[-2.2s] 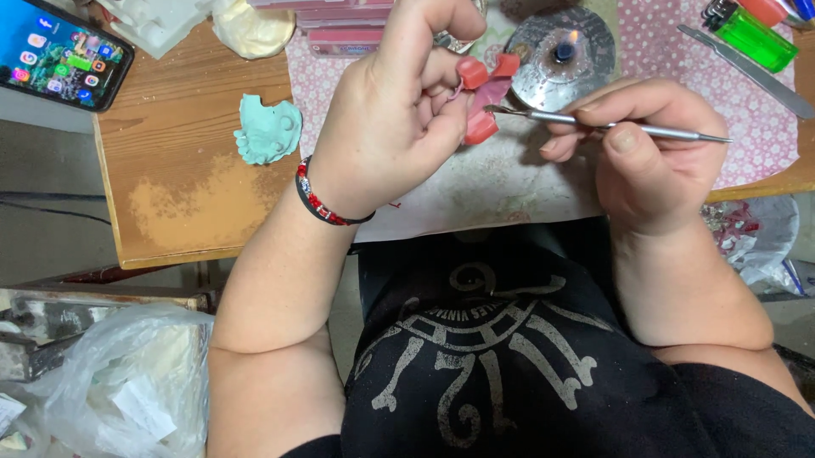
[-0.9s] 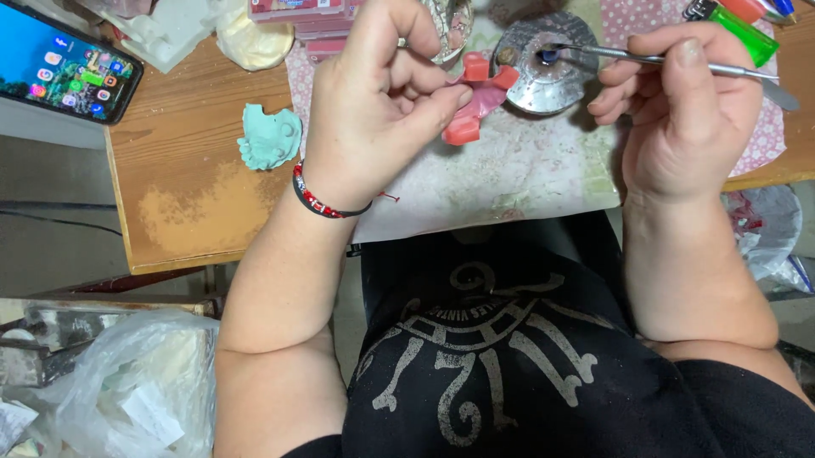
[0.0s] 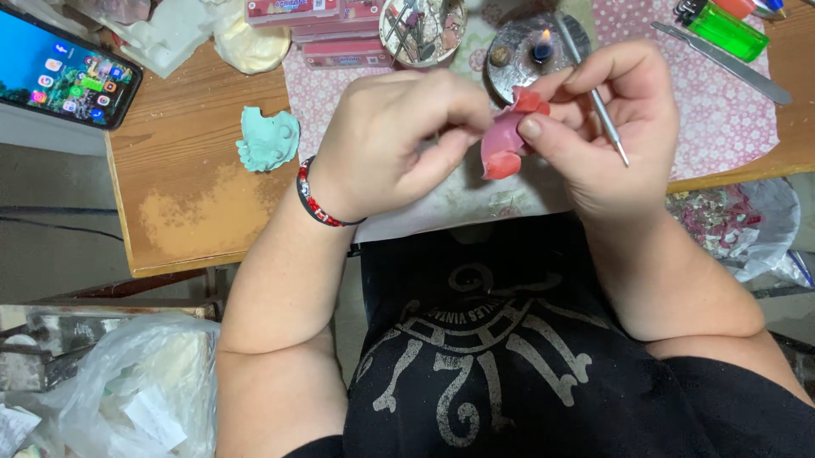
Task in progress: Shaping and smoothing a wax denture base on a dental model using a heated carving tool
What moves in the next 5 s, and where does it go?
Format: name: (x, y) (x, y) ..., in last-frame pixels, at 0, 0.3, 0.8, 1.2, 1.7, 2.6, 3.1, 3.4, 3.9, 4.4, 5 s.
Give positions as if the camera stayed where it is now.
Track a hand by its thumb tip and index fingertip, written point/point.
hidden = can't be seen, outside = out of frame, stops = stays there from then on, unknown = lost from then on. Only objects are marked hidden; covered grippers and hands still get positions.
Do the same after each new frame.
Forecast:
pink wax denture base with red blocks: (507, 134) (511, 136) (473, 103) (477, 104) (480, 108) (482, 110) (481, 111) (484, 113) (491, 116) stops
metal wax carving tool: (591, 89) (590, 96) (635, 69) (645, 69) (645, 73) (644, 73) (644, 73) (644, 74) (585, 149) stops
left hand: (474, 124)/(482, 123) (491, 140)/(500, 146) (455, 105)/(458, 113) (459, 108)/(460, 112) (455, 109)/(458, 114) (462, 101)/(461, 113) (458, 104)/(460, 115) (458, 101)/(461, 116) (460, 106)/(464, 123) (468, 105)/(468, 125) (475, 108)/(469, 127)
right hand: (525, 122)/(580, 86) (526, 128)/(576, 94) (631, 54)/(609, 41) (650, 49)/(620, 50) (652, 54)/(619, 56) (651, 53)/(620, 56) (648, 52)/(619, 55) (648, 55)/(621, 57) (582, 150)/(549, 143) (579, 154)/(548, 146) (578, 156)/(550, 152)

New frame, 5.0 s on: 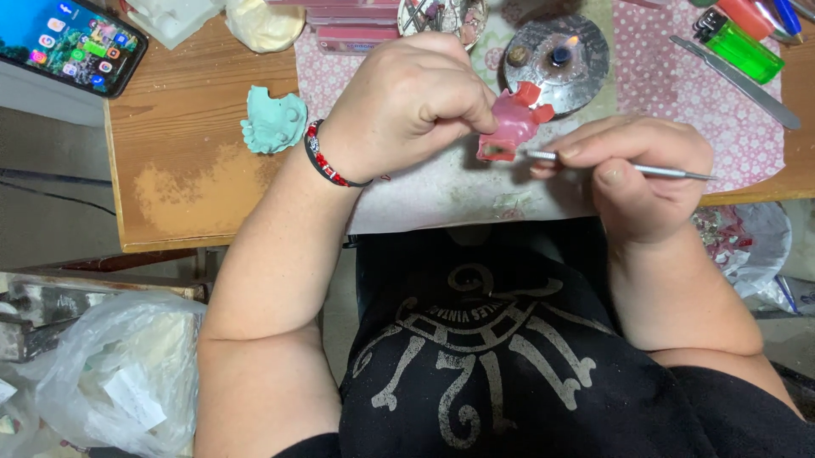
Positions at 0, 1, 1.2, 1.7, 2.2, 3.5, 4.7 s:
metal wax carving tool: (601, 164) (598, 171) (593, 173) (582, 207) (608, 155) (623, 130) (623, 160)
right hand: (593, 166)/(564, 159) (588, 171)/(560, 163) (585, 171)/(558, 160) (577, 200)/(553, 187) (596, 148)/(571, 139) (603, 132)/(582, 127) (624, 157)/(588, 145)

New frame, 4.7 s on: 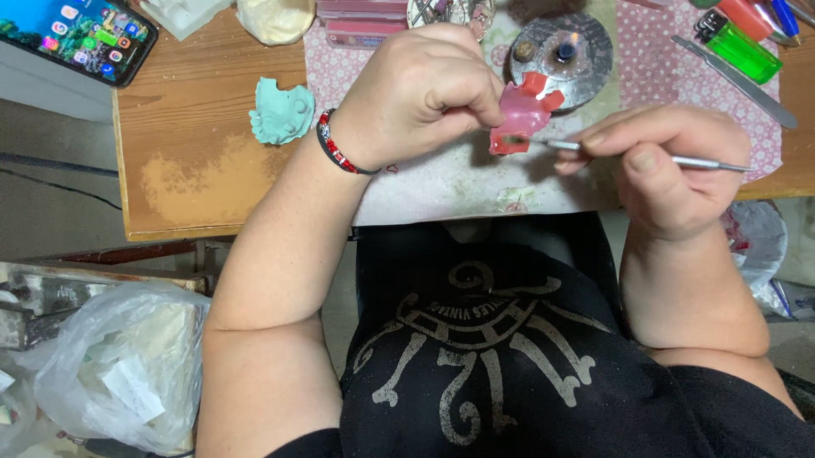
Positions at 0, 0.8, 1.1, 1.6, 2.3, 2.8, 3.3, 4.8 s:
pink wax denture base with red blocks: (522, 112) (522, 111) (520, 111) (518, 113) (518, 100) (519, 104) (515, 96) (525, 78)
metal wax carving tool: (627, 154) (612, 165) (619, 153) (616, 150) (724, 1) (718, 10) (694, 89) (624, 160)
left hand: (495, 101)/(488, 121) (502, 107)/(488, 122) (506, 113)/(491, 125) (495, 106)/(486, 122) (493, 91)/(483, 113) (491, 90)/(484, 111) (493, 97)/(477, 105) (502, 76)/(490, 100)
right hand: (627, 150)/(592, 139) (609, 167)/(576, 154) (620, 158)/(590, 142) (617, 149)/(584, 135) outside outside/(691, 2) (696, 105)/(656, 74) (603, 164)/(589, 152)

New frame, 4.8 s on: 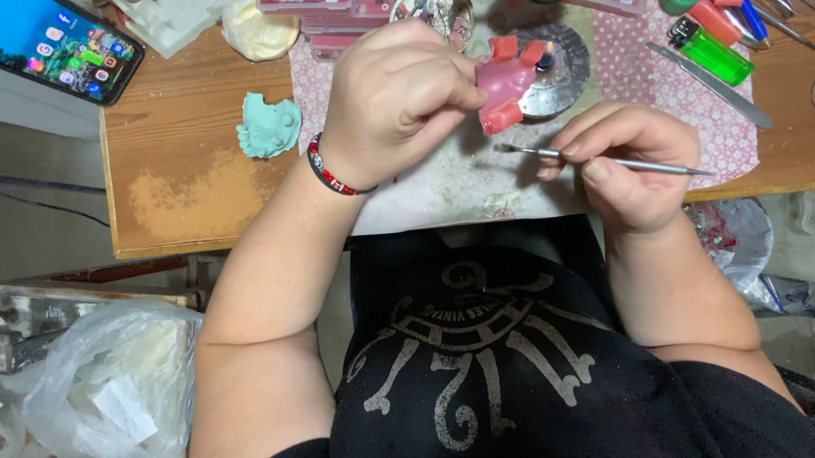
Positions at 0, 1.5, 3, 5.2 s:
pink wax denture base with red blocks: (504, 83) (511, 96) (484, 54) hidden
metal wax carving tool: (605, 160) (604, 158) (671, 26) (639, 93)
left hand: (481, 82)/(471, 105) (492, 104)/(481, 113) (443, 66)/(452, 79) unknown
right hand: (585, 165)/(571, 153) (585, 163)/(567, 150) (658, 7)/(639, 15) (503, 137)/(499, 142)

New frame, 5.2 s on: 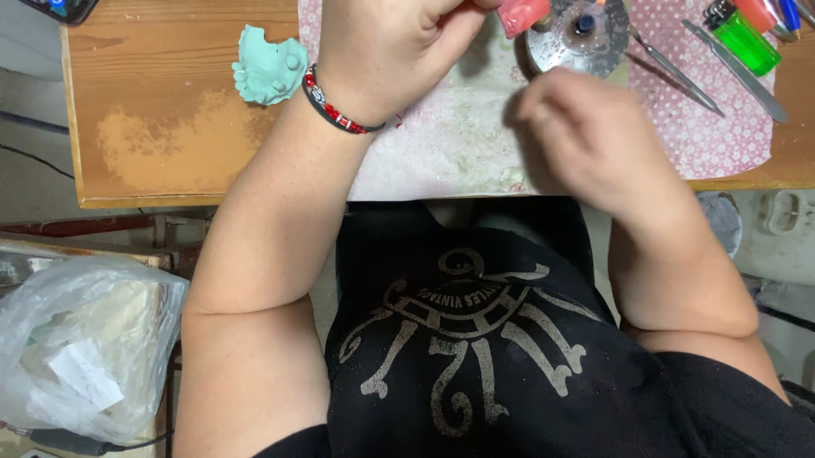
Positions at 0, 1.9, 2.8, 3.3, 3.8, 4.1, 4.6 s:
pink wax denture base with red blocks: hidden (547, 2) (512, 78) (492, 92) (498, 99) (504, 78) (526, 42)
metal wax carving tool: (675, 73) (675, 73) (710, 71) (706, 39) (705, 42) (696, 48) (701, 49)

